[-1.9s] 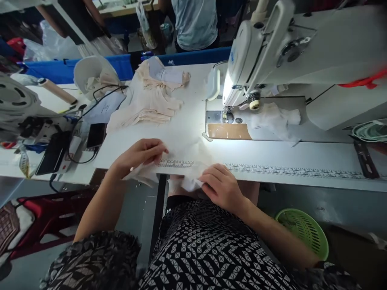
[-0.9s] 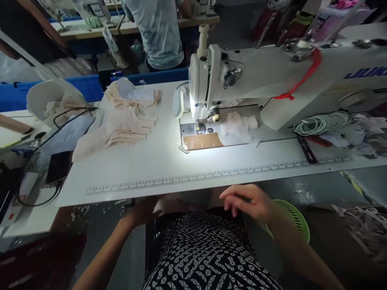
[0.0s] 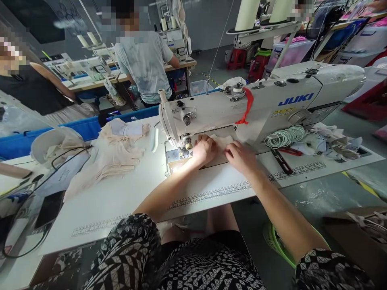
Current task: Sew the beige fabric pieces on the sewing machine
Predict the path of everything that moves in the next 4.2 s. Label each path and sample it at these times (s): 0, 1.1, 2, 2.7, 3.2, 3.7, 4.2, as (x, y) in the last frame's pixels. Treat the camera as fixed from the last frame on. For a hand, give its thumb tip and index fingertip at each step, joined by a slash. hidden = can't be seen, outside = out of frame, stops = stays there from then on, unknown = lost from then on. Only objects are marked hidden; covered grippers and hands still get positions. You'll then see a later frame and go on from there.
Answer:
small white fabric piece: (221, 147) (222, 147) (218, 151) (221, 153) (189, 165) (185, 166) (186, 167)
sheer beige fabric panel: hidden hidden hidden (132, 158) (145, 169) (170, 173) (171, 174)
left hand: (214, 147)/(214, 147) (216, 139)/(217, 141) (165, 158)/(167, 163) (136, 160)/(138, 161) (152, 158)/(150, 160) (184, 161)/(182, 164) (183, 163)/(181, 164)
right hand: (226, 151)/(226, 152) (227, 147)/(227, 150) (228, 149)/(227, 152) (234, 148)/(229, 150) (191, 170)/(189, 163) (187, 173)/(187, 168) (186, 173)/(186, 169)

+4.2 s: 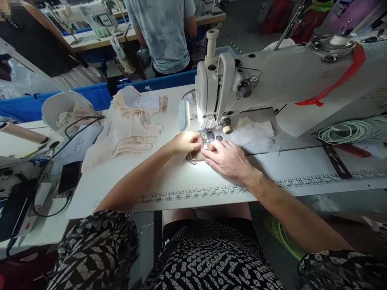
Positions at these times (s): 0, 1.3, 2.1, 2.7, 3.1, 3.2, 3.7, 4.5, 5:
small white fabric piece: (207, 151) (206, 151) (210, 141) (210, 139) (207, 137) (202, 138) (199, 151) stops
sheer beige fabric panel: (187, 156) (185, 154) (183, 144) (183, 142) (181, 143) (178, 148) (181, 169) (143, 171) (143, 171)
left hand: (201, 146)/(198, 147) (203, 156)/(207, 151) (204, 149)/(206, 146) (203, 147)/(204, 149) (198, 142)/(200, 140) (192, 140)/(192, 141) (192, 152)/(188, 158) (148, 137)/(154, 137) (141, 130)/(144, 134)
right hand: (205, 158)/(203, 153) (211, 150)/(206, 148) (218, 141)/(214, 143) (219, 130)/(219, 142) (220, 135)/(220, 141) (218, 138)/(216, 143) (196, 152)/(200, 148) (207, 147)/(206, 151) (209, 153)/(198, 151)

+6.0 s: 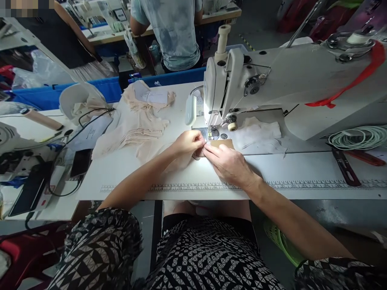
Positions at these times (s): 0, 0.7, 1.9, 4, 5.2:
small white fabric piece: (204, 151) (205, 152) (208, 150) (195, 148) (191, 205)
sheer beige fabric panel: (178, 161) (181, 160) (183, 159) (177, 158) (176, 203)
sheer beige fabric panel: (162, 150) (162, 151) (162, 155) (159, 150) (172, 203)
left hand: (205, 143)/(201, 145) (202, 144)/(201, 146) (203, 155)/(208, 149) (184, 130)/(183, 129) (169, 206)/(170, 204)
right hand: (212, 157)/(203, 152) (218, 157)/(207, 153) (217, 151)/(208, 148) (197, 159)/(196, 146) (209, 207)/(206, 205)

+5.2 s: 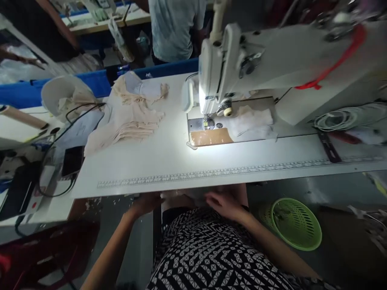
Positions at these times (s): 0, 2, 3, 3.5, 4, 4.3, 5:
small white fabric piece: (251, 122) (252, 125) (221, 134) (205, 138) (204, 140) stops
sheer beige fabric panel: hidden hidden (146, 123) (180, 145) stops
left hand: (169, 199)/(170, 197) (174, 126)/(174, 121) (152, 116)/(153, 116) (198, 132)/(201, 129) (198, 135)/(194, 135) (202, 133)/(197, 136) (202, 134)/(197, 136)
right hand: (208, 196)/(205, 195) (269, 123)/(266, 121) unknown

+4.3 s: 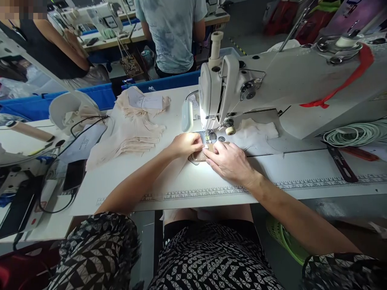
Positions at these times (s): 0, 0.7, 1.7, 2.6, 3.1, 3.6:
small white fabric piece: (206, 152) (204, 154) (209, 147) (213, 140) (212, 139) (199, 147)
sheer beige fabric panel: (184, 157) (183, 160) (185, 157) (187, 146) (186, 146) (181, 160)
left hand: (203, 145)/(198, 148) (203, 146)/(198, 147) (205, 153)/(206, 151) (207, 149)/(206, 151) (204, 144)/(206, 144) (190, 143)/(187, 151)
right hand: (207, 157)/(205, 152) (214, 153)/(210, 151) (217, 145)/(213, 146) (223, 130)/(226, 141) (223, 132)/(222, 139) (203, 150)/(207, 151)

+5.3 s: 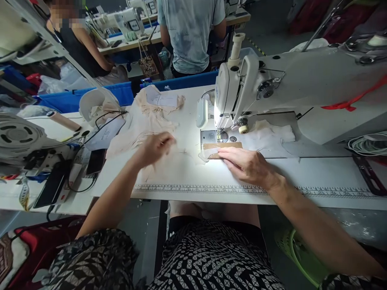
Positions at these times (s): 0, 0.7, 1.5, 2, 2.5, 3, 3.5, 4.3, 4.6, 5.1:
small white fabric piece: (212, 153) (212, 152) (214, 151) (216, 151) (220, 147) (222, 144) (224, 140) (201, 151) (194, 179) (203, 206)
sheer beige fabric panel: (184, 157) (184, 157) (195, 159) (196, 158) (195, 154) (195, 151) (195, 148) (184, 164) (178, 187) (179, 207)
sheer beige fabric panel: (154, 157) (170, 152) (168, 154) (167, 156) (165, 156) (165, 154) (166, 154) (163, 156) (160, 177) (172, 206)
left hand: (169, 138)/(169, 143) (212, 144)/(211, 146) (210, 145)/(210, 147) (210, 152)/(214, 151) (214, 150)/(214, 151) (216, 149)/(215, 151) (216, 149)/(215, 153) (193, 133)/(191, 132) (179, 160)/(174, 163) (173, 203)/(167, 209)
right hand: (227, 160)/(214, 157) (221, 160)/(211, 152) (226, 154)/(217, 148) (223, 154)/(217, 150) (235, 148)/(224, 146) (235, 148)/(226, 145) (234, 131)/(234, 143) (201, 168)/(199, 150) (194, 203)/(187, 191) unknown

